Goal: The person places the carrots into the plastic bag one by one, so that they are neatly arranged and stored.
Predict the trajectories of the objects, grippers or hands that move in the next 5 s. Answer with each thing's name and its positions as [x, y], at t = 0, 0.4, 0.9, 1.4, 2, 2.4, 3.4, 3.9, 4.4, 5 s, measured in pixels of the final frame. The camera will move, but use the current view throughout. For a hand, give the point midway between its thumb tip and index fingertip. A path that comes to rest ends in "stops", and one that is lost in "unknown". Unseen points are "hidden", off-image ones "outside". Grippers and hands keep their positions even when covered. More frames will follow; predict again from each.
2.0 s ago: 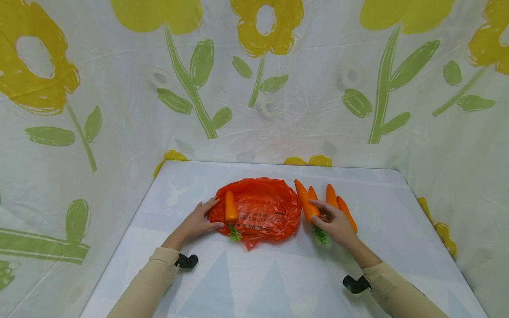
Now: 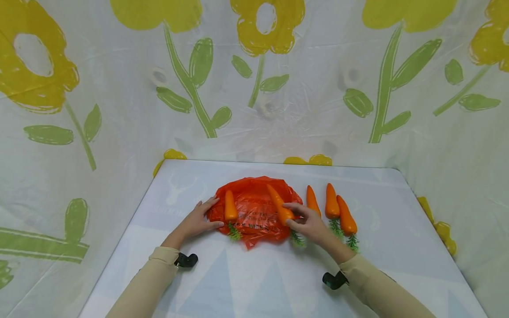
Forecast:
orange toy carrot with green leaves: [281, 208] [275, 210] [272, 210] [267, 209] [260, 209] [256, 207] [245, 206] stops
right hand: [282, 214] [277, 216] [272, 216] [267, 215] [259, 214] [254, 211] [243, 210] stops

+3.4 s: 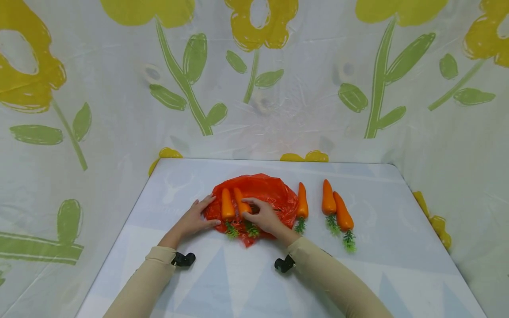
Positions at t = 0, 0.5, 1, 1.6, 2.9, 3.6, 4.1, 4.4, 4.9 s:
right hand: [239, 208] [234, 209] [234, 210] [237, 209] [248, 207] [257, 205] [263, 204] [267, 203] [274, 202]

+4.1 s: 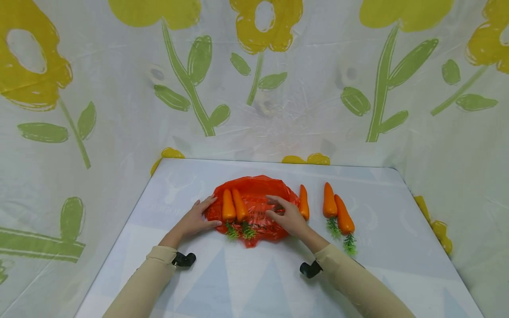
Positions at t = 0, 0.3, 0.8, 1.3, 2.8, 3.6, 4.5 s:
right hand: [264, 205] [268, 204] [275, 203] [282, 204] [306, 206] [322, 207] [340, 207]

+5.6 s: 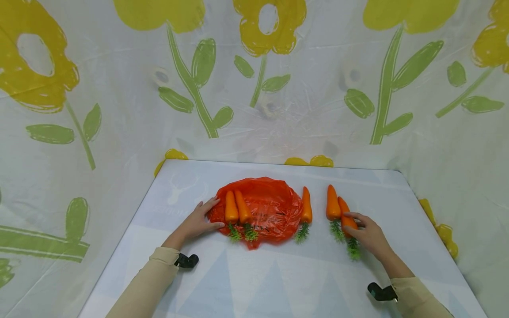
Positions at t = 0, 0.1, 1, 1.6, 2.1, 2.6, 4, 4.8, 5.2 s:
orange toy carrot with green leaves: [348, 219] [348, 219] [356, 217] [356, 216] [354, 215] [353, 213] [342, 210] [333, 210] [328, 210]
right hand: [343, 222] [344, 221] [352, 220] [352, 219] [351, 218] [350, 216] [340, 213] [331, 214] [326, 215]

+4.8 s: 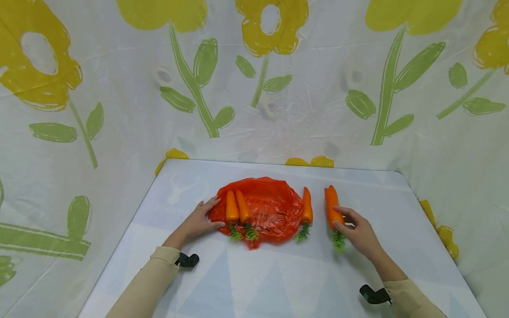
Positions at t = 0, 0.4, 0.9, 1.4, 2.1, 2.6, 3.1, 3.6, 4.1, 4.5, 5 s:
orange toy carrot with green leaves: [334, 210] [329, 210] [322, 212] [316, 212] [309, 211] [303, 211] [296, 213] [288, 215] [280, 214] [272, 213] [266, 211]
right hand: [332, 215] [327, 216] [320, 217] [315, 217] [308, 218] [302, 219] [294, 220] [286, 222] [277, 221] [269, 219] [262, 216]

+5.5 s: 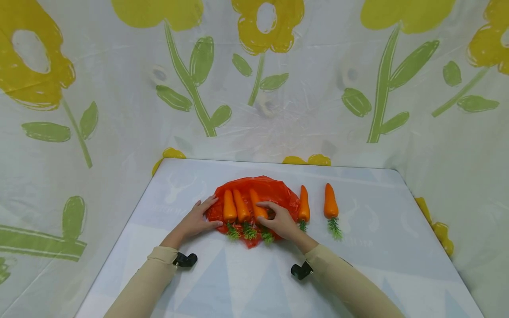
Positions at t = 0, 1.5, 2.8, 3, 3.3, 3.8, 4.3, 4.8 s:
right hand: [254, 212] [252, 214] [265, 212] [269, 212] [274, 212] [282, 210] [288, 210] [298, 207]

